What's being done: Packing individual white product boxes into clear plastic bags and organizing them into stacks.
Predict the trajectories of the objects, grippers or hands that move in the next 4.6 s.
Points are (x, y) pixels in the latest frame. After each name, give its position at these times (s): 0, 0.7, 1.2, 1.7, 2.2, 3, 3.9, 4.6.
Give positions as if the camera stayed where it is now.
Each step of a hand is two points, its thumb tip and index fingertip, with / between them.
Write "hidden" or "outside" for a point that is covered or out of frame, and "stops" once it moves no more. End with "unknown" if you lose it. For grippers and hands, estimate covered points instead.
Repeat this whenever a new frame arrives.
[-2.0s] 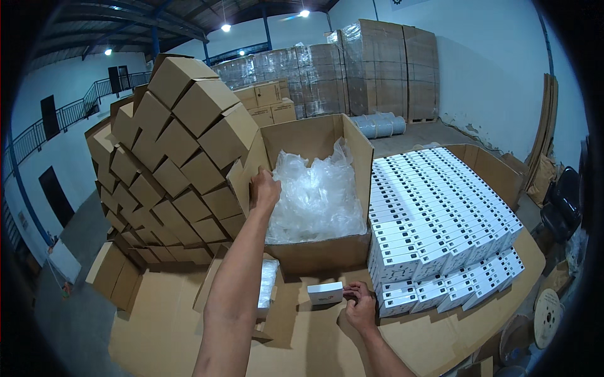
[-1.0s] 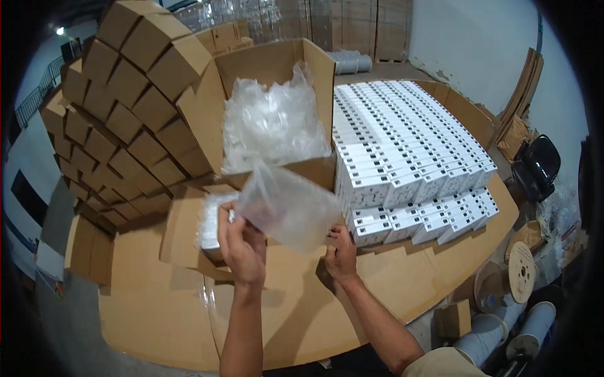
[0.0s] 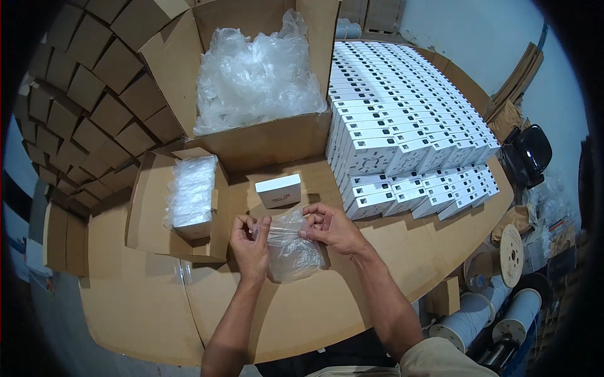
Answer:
clear plastic bag: (292, 245) (294, 244) (292, 243) (281, 242) (283, 213) (290, 215) (285, 233) (290, 242)
left hand: (268, 217)/(255, 229) (272, 226)/(260, 217) (266, 217)/(268, 222) (267, 223)/(271, 220) (265, 222)/(269, 226) (271, 225)/(267, 228) (277, 229)/(276, 228) (268, 220)/(267, 224)
right hand: (301, 234)/(300, 215) (305, 214)/(304, 209) (299, 213)/(300, 211) (304, 219)/(299, 206) (303, 218)/(303, 220) (316, 200)/(311, 199) (312, 206)/(306, 205) (303, 213)/(299, 216)

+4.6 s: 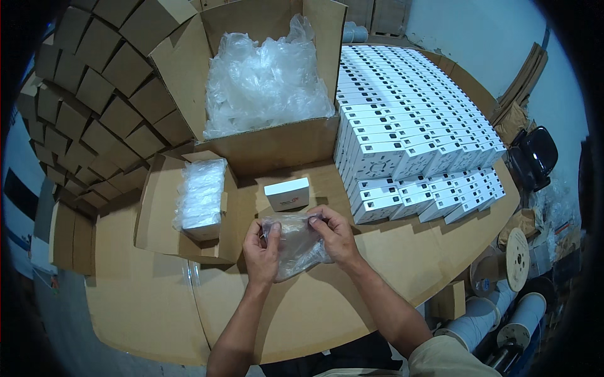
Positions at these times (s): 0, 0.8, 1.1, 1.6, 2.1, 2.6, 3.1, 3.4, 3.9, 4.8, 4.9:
clear plastic bag: (297, 245) (292, 237) (294, 240) (294, 243) (291, 240) (289, 242) (288, 239) (292, 233) (288, 228) stops
small white product box: (287, 194) (287, 194) (287, 194) (287, 194) (287, 194) (287, 194) (287, 194) (287, 194) (287, 194) (298, 169) (298, 168)
left hand: (276, 222)/(275, 226) (262, 223)/(263, 225) (265, 223)/(265, 225) (258, 223)/(263, 224) (295, 236)/(274, 219) (295, 235)/(276, 219) (309, 250)/(290, 226) (305, 251)/(294, 237) (297, 246)/(287, 230) (291, 247)/(277, 223) (291, 246)/(277, 222)
right hand: (311, 216)/(306, 219) (289, 230)/(299, 217) (301, 218)/(298, 226) (314, 209)/(307, 215) (313, 214)/(315, 198) (304, 228)/(303, 221) (290, 230)/(290, 224) (289, 207)/(287, 211) (322, 191)/(320, 173) (317, 186)/(330, 175) (318, 185)/(331, 175)

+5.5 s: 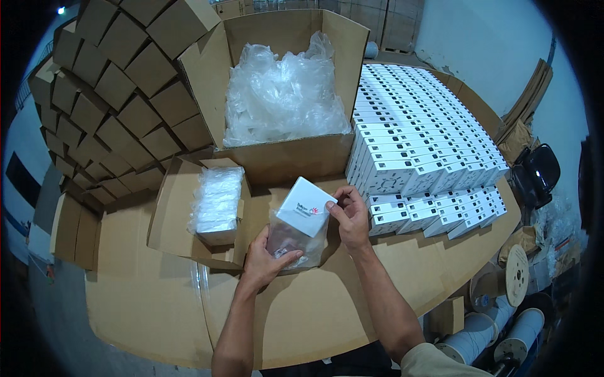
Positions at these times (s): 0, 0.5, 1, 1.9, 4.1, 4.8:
clear plastic bag: (298, 238) (299, 237) (296, 228) (301, 226) (310, 227) (300, 231)
small white product box: (306, 206) (302, 224) (297, 221) (301, 229) (310, 227) (300, 231)
left hand: (302, 253)/(289, 230) (301, 239)/(291, 230) (290, 226)/(286, 221) (274, 219)/(283, 211) (302, 236)/(300, 224) (301, 237)/(289, 222)
right hand: (329, 202)/(335, 197) (322, 207)/(324, 204) (313, 211)/(307, 208) (322, 211)/(313, 200) (314, 229)/(309, 219) (318, 232)/(313, 217)

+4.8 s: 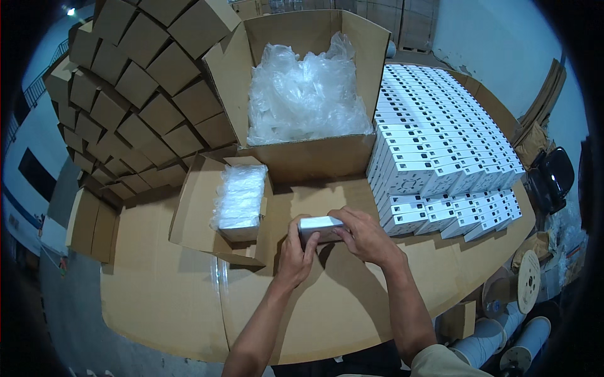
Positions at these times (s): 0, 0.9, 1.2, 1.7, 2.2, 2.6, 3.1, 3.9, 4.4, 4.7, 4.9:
clear plastic bag: (320, 229) (233, 226) (229, 230) (232, 235) stops
small white product box: (320, 229) (234, 228) (230, 232) (233, 237) stops
small white product box: hidden hidden hidden hidden hidden hidden (486, 228) (477, 249) (413, 250) (344, 236) (327, 212)
left hand: (320, 235)/(309, 220) (321, 312)/(300, 284) (321, 311)/(301, 284) (321, 311)/(299, 286) (320, 279)/(303, 249) (320, 238)/(306, 210) (310, 230)/(298, 204) (306, 230)/(302, 208) (334, 244)/(338, 237) (321, 228)/(331, 228) (310, 215)/(315, 210)
right hand: (338, 231)/(333, 215) (255, 227)/(252, 214) (258, 231)/(249, 221) (250, 232)/(249, 230) (305, 251)/(302, 225) (389, 270)/(388, 252) (477, 248)/(484, 225) (474, 258)/(477, 243) (410, 256)/(407, 240) (351, 245)/(343, 228) (336, 230)/(334, 214)

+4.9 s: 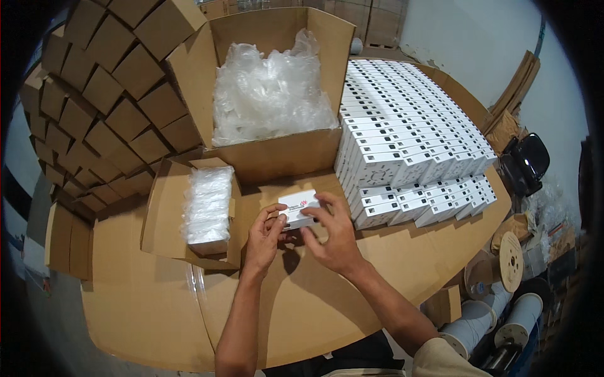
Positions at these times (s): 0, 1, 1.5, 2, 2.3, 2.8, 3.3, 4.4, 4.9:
clear plastic bag: hidden hidden (309, 36) (305, 41) (294, 17) (287, 55) (305, 244) (299, 233) (292, 232)
left hand: (281, 214)/(286, 208) (279, 219)/(269, 197) (284, 142)/(280, 134) (306, 45)/(296, 51) (286, 20)/(279, 23) (246, 65)/(252, 64) (267, 233)/(270, 233) (275, 231)/(274, 233) (255, 229)/(265, 231)
right hand: (309, 226)/(305, 210) (322, 213)/(319, 193) (325, 211)/(323, 195) (321, 212)/(320, 202) (321, 211)/(321, 203) (324, 211)/(325, 201) (338, 218)/(327, 221) (319, 220)/(323, 212) (327, 223)/(325, 213)

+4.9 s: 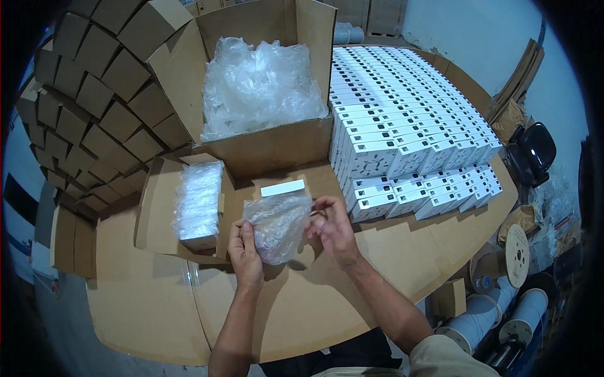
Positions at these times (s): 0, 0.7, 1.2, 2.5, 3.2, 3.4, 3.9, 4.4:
clear plastic bag: (277, 227) (275, 205) (299, 221) (281, 240) (285, 241) (277, 238) (286, 243) (287, 243)
left hand: (247, 223)/(258, 225) (257, 226)/(253, 220) (273, 232)/(274, 225) (251, 223)/(254, 224) (249, 225)/(255, 228) (241, 225)/(249, 228) (253, 227)/(250, 225) (292, 238)/(263, 218)
right hand: (318, 217)/(317, 207) (304, 230)/(308, 241) (314, 215)/(310, 214) (316, 211)/(308, 212) (292, 230)/(295, 224) (287, 232)/(293, 223) (304, 220)/(302, 223) (306, 210)/(308, 196)

